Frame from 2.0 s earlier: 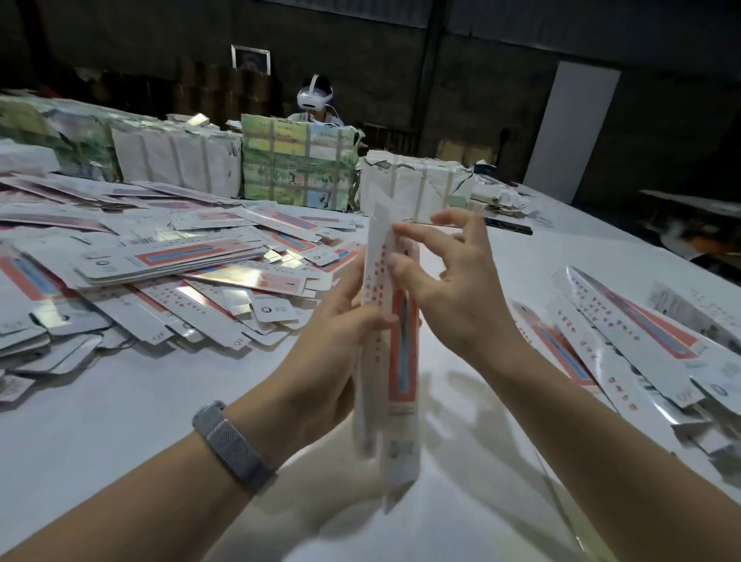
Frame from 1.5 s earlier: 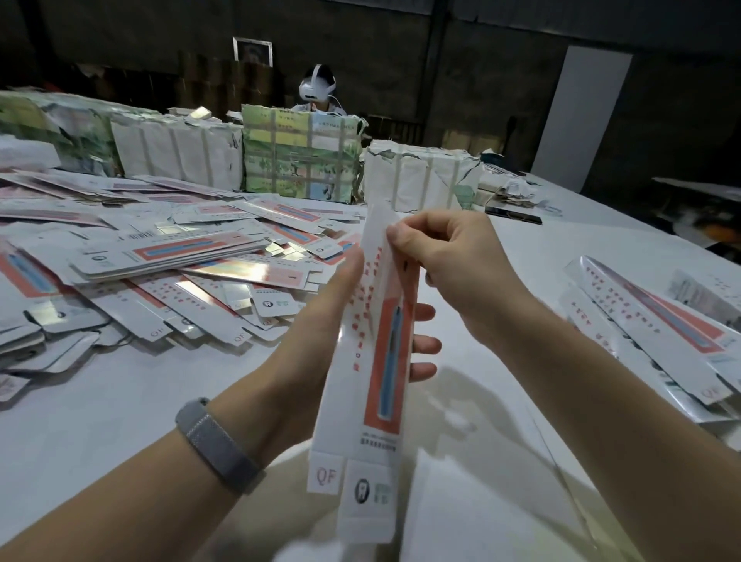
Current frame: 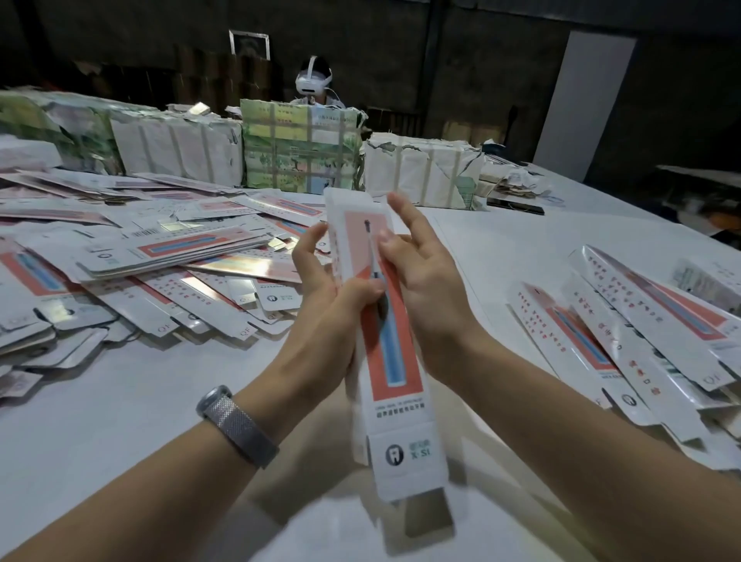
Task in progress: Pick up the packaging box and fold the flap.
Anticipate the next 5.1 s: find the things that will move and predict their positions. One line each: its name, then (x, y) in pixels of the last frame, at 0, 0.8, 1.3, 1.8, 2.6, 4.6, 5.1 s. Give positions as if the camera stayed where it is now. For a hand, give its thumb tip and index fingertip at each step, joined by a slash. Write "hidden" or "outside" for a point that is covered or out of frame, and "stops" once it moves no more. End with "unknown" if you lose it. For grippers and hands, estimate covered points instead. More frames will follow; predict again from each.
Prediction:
white and red toothbrush box: (383, 336) (371, 352) (372, 361) (383, 374) (377, 372) (713, 283) (713, 283)
white and red toothbrush box: (176, 246) (176, 246) (176, 246) (176, 246) (176, 246) (176, 246) (194, 251)
left hand: (374, 281)/(335, 217) (360, 293)/(359, 214) (378, 314)/(382, 230) (406, 337)/(418, 236) (391, 323)/(399, 221) (334, 275)/(347, 265) (197, 295)/(190, 250)
right hand: (382, 224)/(384, 187) (383, 245)/(374, 233) (395, 256)/(410, 194) (392, 241)/(379, 234) (403, 241)/(386, 245) (504, 196)/(496, 194) (290, 266)/(281, 269)

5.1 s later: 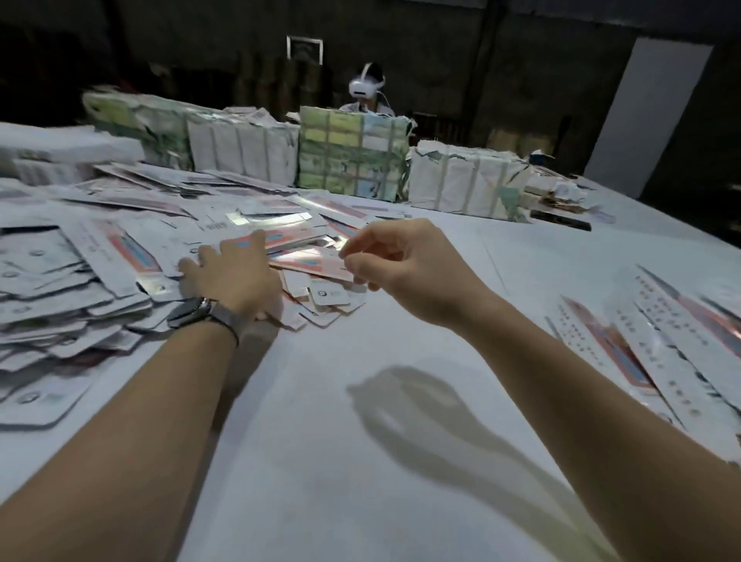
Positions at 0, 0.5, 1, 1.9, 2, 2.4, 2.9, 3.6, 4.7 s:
white and red toothbrush box: (264, 243) (386, 233) (437, 259) (427, 314) (418, 317) (413, 333) (428, 330) (427, 307) (423, 352)
left hand: (259, 282)/(256, 242) (330, 233)/(346, 236) (413, 294)/(410, 221) (396, 226)/(441, 242) (396, 227)/(439, 240) (404, 242)/(454, 272) (457, 303)/(429, 245) (406, 278)/(396, 238) (415, 260)/(409, 226)
right hand: (351, 261)/(343, 264) (423, 222)/(418, 213) (429, 227)/(463, 165) (405, 217)/(420, 193) (402, 222)/(411, 205) (429, 225)/(429, 242) (431, 208)/(433, 233) (431, 206)/(428, 178) (440, 258)/(424, 222)

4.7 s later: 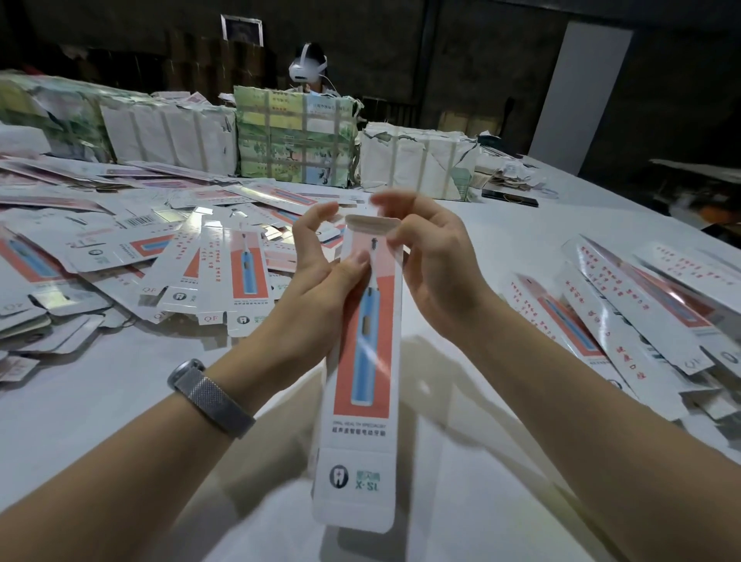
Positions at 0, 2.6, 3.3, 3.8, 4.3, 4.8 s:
white and red toothbrush box: (364, 353) (670, 302) stops
white and red toothbrush box: (237, 272) (237, 272) (275, 243) (374, 302) (378, 337) (375, 332)
left hand: (360, 246)/(350, 208) (367, 274)/(379, 270) (283, 267)/(289, 220) (379, 277)/(364, 229) (387, 291)/(410, 283) (382, 227)/(426, 254)
right hand: (388, 242)/(367, 203) (560, 207)/(549, 194) (389, 273)/(376, 271) (428, 213)/(447, 165) (393, 226)/(391, 185) (395, 220)/(394, 215)

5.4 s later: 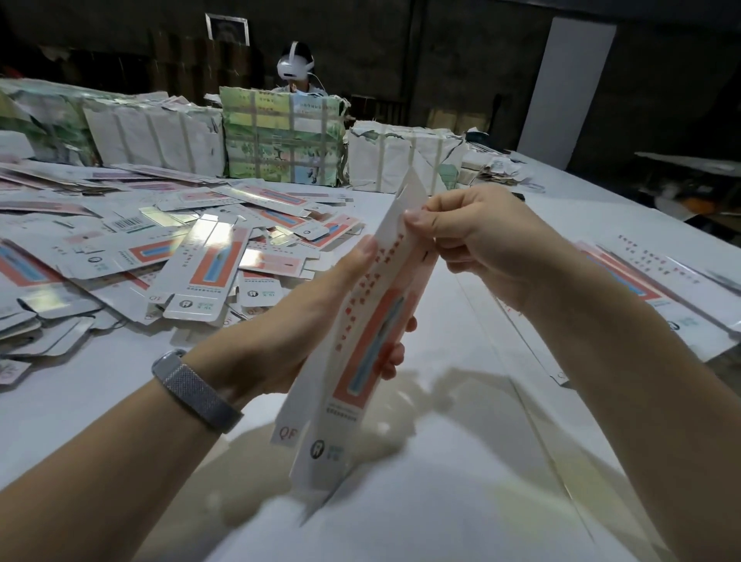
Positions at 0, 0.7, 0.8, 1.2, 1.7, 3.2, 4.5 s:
white and red toothbrush box: (361, 336) (375, 333) (378, 323) (369, 329) (384, 341) (361, 349) (358, 367)
left hand: (376, 236)/(417, 306) (395, 285)/(379, 197) (383, 261)/(366, 180) (349, 265)/(363, 191) (369, 277)/(380, 212) (360, 245)/(360, 217) (377, 256)/(380, 216)
right hand: (399, 217)/(414, 239) (393, 188)/(403, 209) (404, 180)/(420, 181) (383, 215)/(368, 206) (400, 237)/(391, 203) (393, 222)/(375, 210) (387, 231)/(386, 240)

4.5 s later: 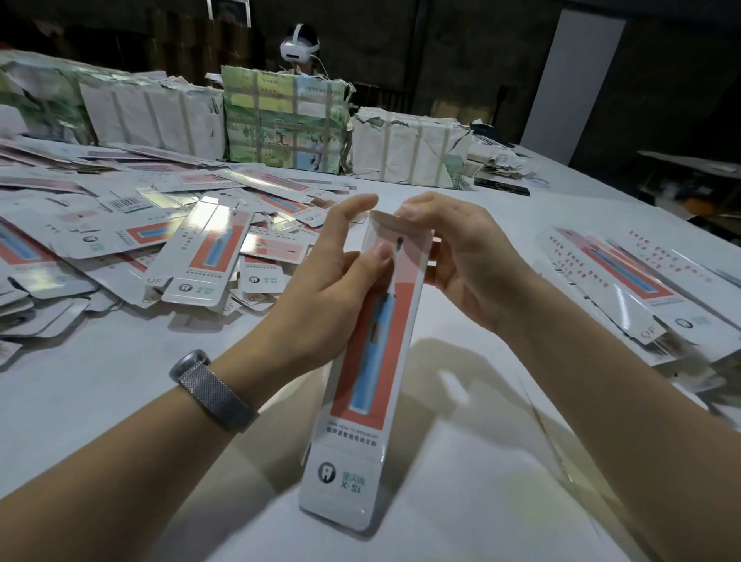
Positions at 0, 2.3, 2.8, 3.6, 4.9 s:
white and red toothbrush box: (368, 357) (611, 311) stops
white and red toothbrush box: (205, 251) (205, 251) (241, 238) (380, 271) (351, 345)
left hand: (388, 243)/(392, 202) (357, 250)/(359, 249) (255, 269)/(241, 244) (407, 256)/(381, 227) (379, 232)/(400, 272)
right hand: (399, 217)/(398, 227) (564, 179)/(547, 170) (366, 288)/(353, 290) (426, 196)/(439, 171) (407, 215)/(407, 241)

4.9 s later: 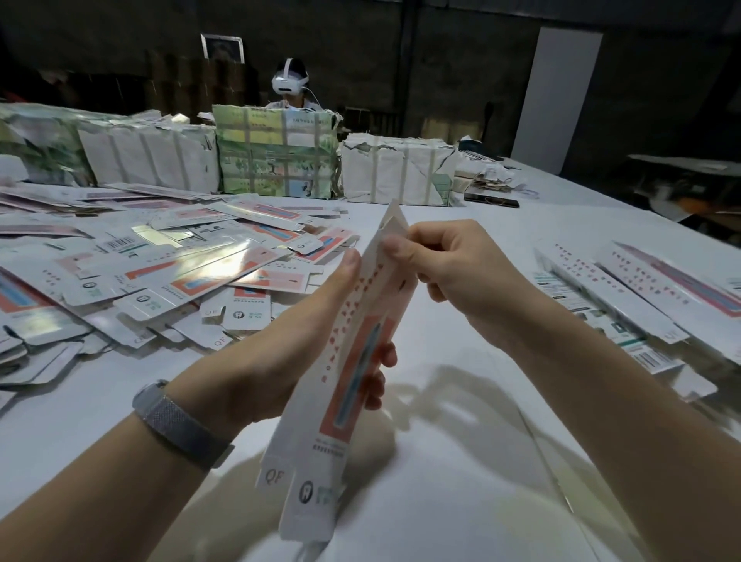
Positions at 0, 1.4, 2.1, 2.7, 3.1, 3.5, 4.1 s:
white and red toothbrush box: (345, 371) (360, 352) (359, 353) (349, 371) (355, 374) (343, 376) (371, 329)
left hand: (362, 259)/(386, 297) (351, 275)/(350, 214) (355, 259)/(360, 229) (369, 272)/(373, 227) (375, 274)/(374, 210) (368, 279)/(377, 222) (355, 239)/(345, 203)
right hand: (386, 242)/(388, 268) (378, 235)/(363, 207) (385, 248)/(379, 215) (377, 231)/(386, 239) (380, 240)/(370, 242) (390, 230)/(369, 240) (360, 242)/(372, 188)

